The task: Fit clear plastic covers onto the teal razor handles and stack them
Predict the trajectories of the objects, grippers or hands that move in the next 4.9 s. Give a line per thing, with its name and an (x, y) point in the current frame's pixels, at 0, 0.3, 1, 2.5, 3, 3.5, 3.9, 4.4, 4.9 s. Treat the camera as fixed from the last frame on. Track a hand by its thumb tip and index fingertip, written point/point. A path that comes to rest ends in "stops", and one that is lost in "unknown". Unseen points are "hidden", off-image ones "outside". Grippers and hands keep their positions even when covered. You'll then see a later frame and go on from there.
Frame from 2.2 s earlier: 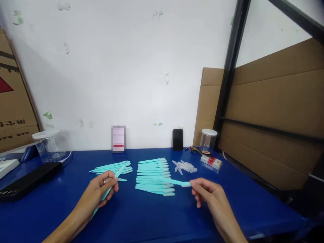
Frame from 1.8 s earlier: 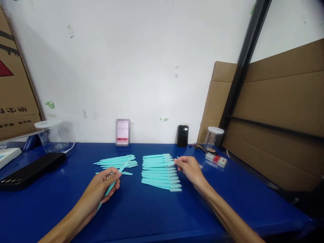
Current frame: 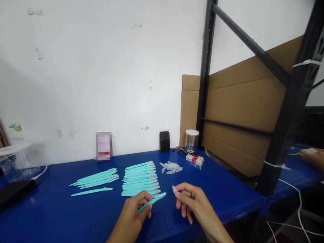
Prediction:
teal razor handle: (149, 203) (150, 204) (151, 206) (139, 176) (140, 176) (142, 175) (143, 176) hidden hidden
clear plastic cover: (175, 191) (173, 198) (170, 196) (153, 174) (153, 175) (153, 175) (153, 175) hidden hidden
teal razor handle: (93, 192) (93, 192) (93, 192) (93, 192) (93, 192) (93, 192) (93, 192) (92, 191) (83, 204)
clear plastic cover: hidden hidden hidden hidden hidden hidden hidden (168, 172) (176, 188)
left hand: (154, 202)/(154, 205) (153, 204)/(154, 208) (153, 207)/(154, 210) (134, 177)/(136, 179) (139, 177)/(141, 180) (138, 175)/(142, 178) (140, 176)/(147, 176) (86, 199)/(95, 188) (83, 205)/(87, 207)
right hand: (175, 190)/(172, 192) (174, 192)/(171, 191) (170, 195)/(171, 191) (181, 180)/(179, 186) (181, 180)/(180, 187) (181, 180)/(180, 187) (181, 181)/(180, 186) (176, 181)/(171, 172) (177, 192)/(178, 192)

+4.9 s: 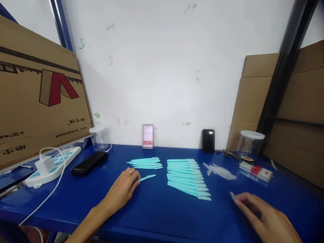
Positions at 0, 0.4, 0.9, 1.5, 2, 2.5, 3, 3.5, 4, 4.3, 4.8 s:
teal razor handle: (142, 179) (154, 178) (211, 199) (210, 208) (212, 204) (191, 170) (192, 172) (190, 172) (192, 169) (194, 174) (191, 172)
clear plastic cover: (233, 196) (229, 192) (233, 196) (223, 207) (227, 203) (201, 170) (202, 171) (201, 173) (201, 166) (203, 173) hidden
left hand: (139, 179)/(141, 182) (152, 180)/(147, 186) (206, 200)/(205, 205) (206, 206)/(208, 211) (202, 207)/(207, 206) (184, 172)/(184, 175) (184, 174)/(185, 175) (186, 176)/(187, 178) (186, 172)/(185, 171) (185, 174)/(186, 175) (185, 175)/(185, 178)
right hand: (235, 201)/(235, 202) (233, 193)/(225, 198) (238, 197)/(234, 200) (227, 205)/(227, 208) (231, 201)/(233, 206) (242, 194)/(238, 200) (244, 196)/(241, 200) (241, 195)/(239, 202) (241, 194)/(238, 201) (241, 195)/(239, 201) (239, 193)/(237, 200)

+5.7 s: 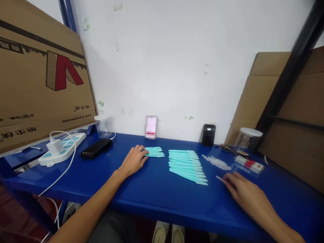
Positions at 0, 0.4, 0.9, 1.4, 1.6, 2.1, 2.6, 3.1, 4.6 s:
teal razor handle: hidden (153, 156) (153, 156) (200, 180) (205, 184) (206, 187) (206, 189) (200, 185) (190, 166)
clear plastic cover: (220, 178) (231, 186) (231, 186) (221, 185) (222, 184) (223, 185) (220, 185) (215, 185) (201, 168)
left hand: (147, 156)/(149, 155) (147, 157)/(149, 155) (148, 154)/(148, 157) (202, 180)/(197, 186) (207, 184)/(202, 190) (206, 187)/(203, 192) (203, 189)/(203, 193) (199, 189)/(202, 188) (186, 167)/(191, 168)
right hand: (226, 181)/(224, 183) (237, 189)/(237, 191) (235, 187)/(237, 190) (224, 179)/(219, 183) (226, 179)/(220, 181) (228, 180)/(222, 179) (226, 181)/(220, 179) (221, 181)/(215, 181) (229, 179)/(224, 180)

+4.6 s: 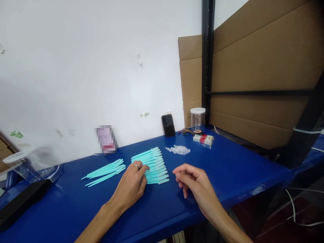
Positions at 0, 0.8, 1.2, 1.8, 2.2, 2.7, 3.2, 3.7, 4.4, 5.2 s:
teal razor handle: hidden (109, 175) (109, 173) (157, 200) (158, 195) (158, 195) (161, 198) (162, 201) (151, 192) (150, 178)
clear plastic cover: hidden hidden (180, 153) (187, 176) (177, 182) (174, 186) (171, 193) (173, 197) (164, 188) (162, 174)
left hand: (144, 175)/(151, 171) (99, 182)/(102, 184) (101, 178)/(101, 182) (149, 200)/(152, 205) (153, 199)/(157, 203) (153, 198)/(156, 203) (156, 204)/(160, 209) (158, 205)/(162, 206) (147, 194)/(152, 194) (146, 176)/(150, 175)
right hand: (176, 172)/(174, 175) (183, 166)/(182, 167) (183, 155)/(180, 154) (189, 178)/(186, 177) (176, 180)/(177, 181) (173, 182)/(178, 182) (172, 191)/(178, 189) (174, 191)/(178, 192) (176, 177)/(179, 183) (174, 177)/(177, 183)

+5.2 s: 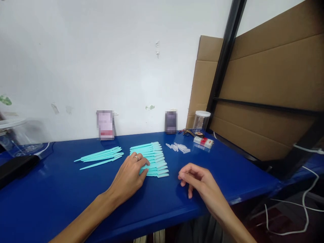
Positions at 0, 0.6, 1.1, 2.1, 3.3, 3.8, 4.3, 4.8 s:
teal razor handle: (102, 163) (102, 163) (99, 165) (146, 186) (161, 193) (155, 188) (149, 187) (144, 190)
clear plastic cover: hidden hidden hidden (173, 179) (174, 186) (170, 185) (168, 184) (165, 185)
left hand: (146, 167)/(150, 167) (128, 160)/(131, 161) (97, 166)/(100, 165) (149, 185)/(145, 192) (159, 195)/(159, 199) (145, 187)/(150, 188) (136, 184)/(139, 188) (132, 186)/(133, 192)
right hand: (179, 172)/(180, 178) (180, 172)/(180, 178) (191, 160)/(190, 163) (177, 176)/(177, 177) (178, 181)/(179, 183) (173, 183)/(177, 185) (171, 181)/(173, 184) (176, 176)/(173, 175)

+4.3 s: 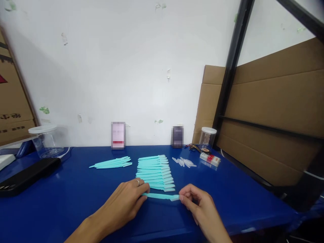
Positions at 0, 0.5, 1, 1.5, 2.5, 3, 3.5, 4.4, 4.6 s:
teal razor handle: (159, 196) (156, 199) (150, 199) (147, 198) (157, 197) (155, 178) stops
clear plastic cover: (175, 198) (172, 199) (168, 199) (166, 199) (170, 199) (166, 171) (167, 175) (168, 177) (168, 178)
clear plastic cover: hidden hidden (184, 162) (186, 162) (198, 182) (195, 181) (192, 183) (190, 185) (189, 186)
left hand: (145, 194)/(148, 199) (141, 196)/(142, 202) (136, 196)/(139, 199) (133, 196)/(136, 197) (142, 194)/(146, 198) (143, 183)/(142, 187) (144, 183)/(144, 184) (145, 180)/(147, 184) (147, 181)/(150, 183)
right hand: (178, 195)/(180, 199) (184, 191)/(180, 189) (185, 164)/(183, 161) (187, 165)/(184, 160) (199, 184)/(196, 178) (198, 184)/(195, 182) (196, 185)/(191, 184) (194, 186)/(190, 187) (194, 187)/(189, 188)

